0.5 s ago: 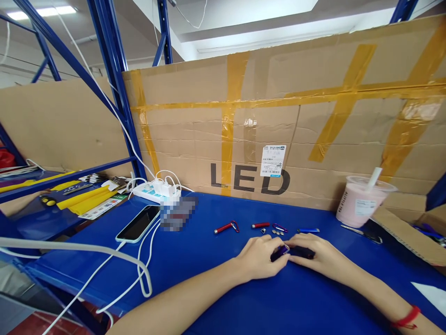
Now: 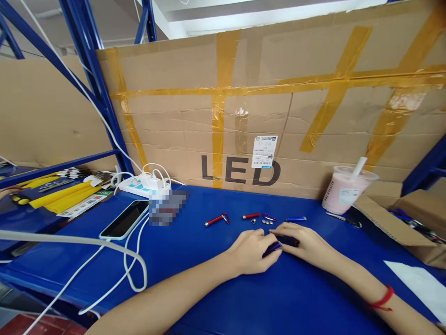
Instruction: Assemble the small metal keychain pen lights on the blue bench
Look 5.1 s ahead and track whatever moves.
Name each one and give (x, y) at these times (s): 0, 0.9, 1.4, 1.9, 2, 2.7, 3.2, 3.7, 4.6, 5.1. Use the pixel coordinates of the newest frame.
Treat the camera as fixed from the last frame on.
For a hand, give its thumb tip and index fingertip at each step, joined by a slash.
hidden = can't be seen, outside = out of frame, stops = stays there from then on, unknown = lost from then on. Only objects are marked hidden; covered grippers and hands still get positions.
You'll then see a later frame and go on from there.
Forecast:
purple pen light barrel: (272, 248) (267, 238) (268, 234) (272, 238) (273, 237) (272, 236) (277, 248) (277, 252) (269, 233) (271, 240)
left hand: (279, 252)/(273, 246) (274, 238)/(267, 243) (268, 235)/(265, 244) (275, 240)/(275, 238) (275, 240)/(275, 237) (274, 237)/(276, 236) (279, 249)/(278, 246) (280, 253)/(274, 251) (268, 234)/(273, 230) (274, 243)/(276, 242)
right hand: (276, 243)/(269, 234) (274, 249)/(272, 247) (279, 244)/(276, 239) (282, 239)/(278, 235) (282, 238)/(277, 233) (283, 240)/(277, 236) (283, 255)/(285, 250) (281, 260)/(291, 259) (281, 238)/(277, 232) (281, 241)/(281, 242)

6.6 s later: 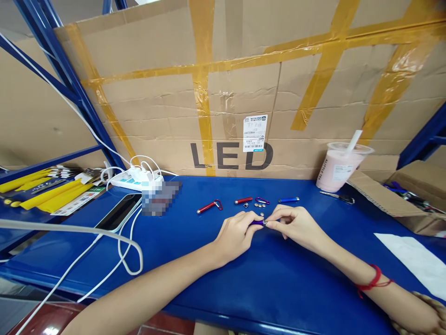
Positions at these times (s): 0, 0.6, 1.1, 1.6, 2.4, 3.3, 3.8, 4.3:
purple pen light barrel: (257, 223) (255, 219) (245, 211) (238, 209) (241, 213) (244, 214) stops
end cap with purple carabiner: (263, 201) (263, 201) (263, 201) (263, 201) (263, 201) (264, 209) (268, 218) hidden
left hand: (260, 224)/(263, 223) (258, 221)/(263, 218) (250, 210)/(252, 206) (244, 206)/(243, 202) (247, 211)/(245, 212) (260, 214)/(251, 217) stops
right hand: (263, 223)/(267, 226) (264, 219)/(266, 222) (286, 203)/(283, 201) (297, 218)/(291, 210) (282, 211)/(274, 203) (272, 214)/(271, 215) (266, 223)/(257, 213) (263, 225)/(253, 215)

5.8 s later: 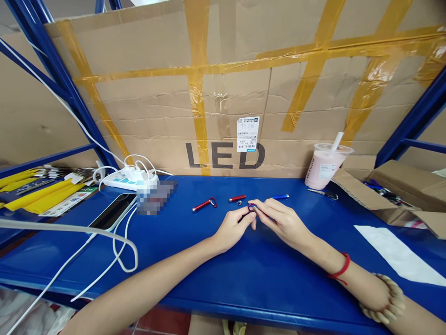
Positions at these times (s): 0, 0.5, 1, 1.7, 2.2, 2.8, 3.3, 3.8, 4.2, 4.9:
purple pen light barrel: (245, 215) (243, 211) (240, 216) (221, 211) (216, 207) (192, 211) (197, 209) stops
end cap with purple carabiner: (252, 207) (251, 204) (248, 217) (227, 212) (220, 209) (217, 204) (209, 204) stops
left hand: (256, 211)/(254, 227) (250, 208)/(252, 213) (238, 210)/(238, 213) (217, 210)/(216, 205) (207, 205)/(212, 202) (204, 209)/(214, 197) (241, 214)/(241, 201) (237, 207)/(233, 207) (238, 208)/(234, 208) (239, 211)/(236, 207)
right hand: (259, 214)/(250, 203) (257, 213)/(247, 202) (256, 218)/(243, 209) (257, 221)/(245, 218) (258, 221)/(246, 218) (260, 220)/(247, 215) (260, 220)/(247, 213) (257, 224)/(247, 213) (260, 233)/(248, 218) (273, 241)/(257, 226)

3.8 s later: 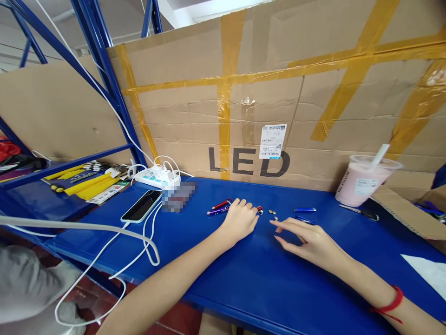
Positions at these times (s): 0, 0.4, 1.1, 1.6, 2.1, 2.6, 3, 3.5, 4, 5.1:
red pen light barrel: (259, 208) hidden hidden hidden hidden (265, 208) (270, 212) (263, 206) (266, 209) (262, 214)
left hand: (258, 215)/(254, 214) (259, 216)/(254, 215) (260, 219)/(257, 215) (257, 216)/(254, 216) (252, 218)/(255, 214) (253, 219)/(264, 199) (270, 217)/(274, 213) (264, 209)/(265, 212) (267, 211)/(266, 213) (268, 211)/(267, 215)
right hand: (281, 236)/(271, 223) (284, 245)/(272, 228) (300, 256)/(282, 238) (298, 263)/(278, 243) unknown

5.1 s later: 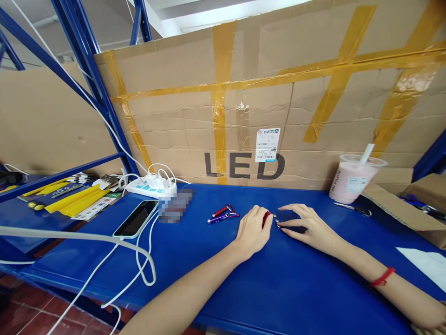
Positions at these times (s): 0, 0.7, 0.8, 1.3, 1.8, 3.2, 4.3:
red pen light barrel: (266, 219) (267, 221) (268, 221) (272, 223) (271, 221) (272, 225) (270, 222)
left hand: (270, 215)/(270, 220) (272, 217)/(270, 220) (274, 218)/(271, 221) (278, 223)/(277, 222) (281, 223)/(277, 221) (281, 229)/(276, 224) (279, 225)/(272, 223)

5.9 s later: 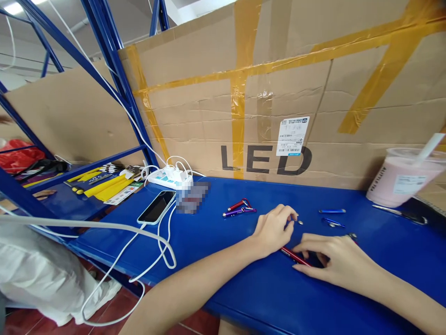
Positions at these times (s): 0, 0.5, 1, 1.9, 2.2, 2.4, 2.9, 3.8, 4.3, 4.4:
red pen light barrel: (295, 258) (307, 239) (306, 222) stops
left hand: (292, 223)/(297, 220) (295, 217)/(297, 215) (301, 220)/(299, 214) stops
right hand: (295, 262)/(294, 255) (302, 236)/(302, 237) (305, 226)/(305, 222) (307, 227)/(306, 223) (307, 228)/(306, 223) (307, 228)/(306, 224) (307, 228)/(306, 225) (307, 229)/(305, 223) stops

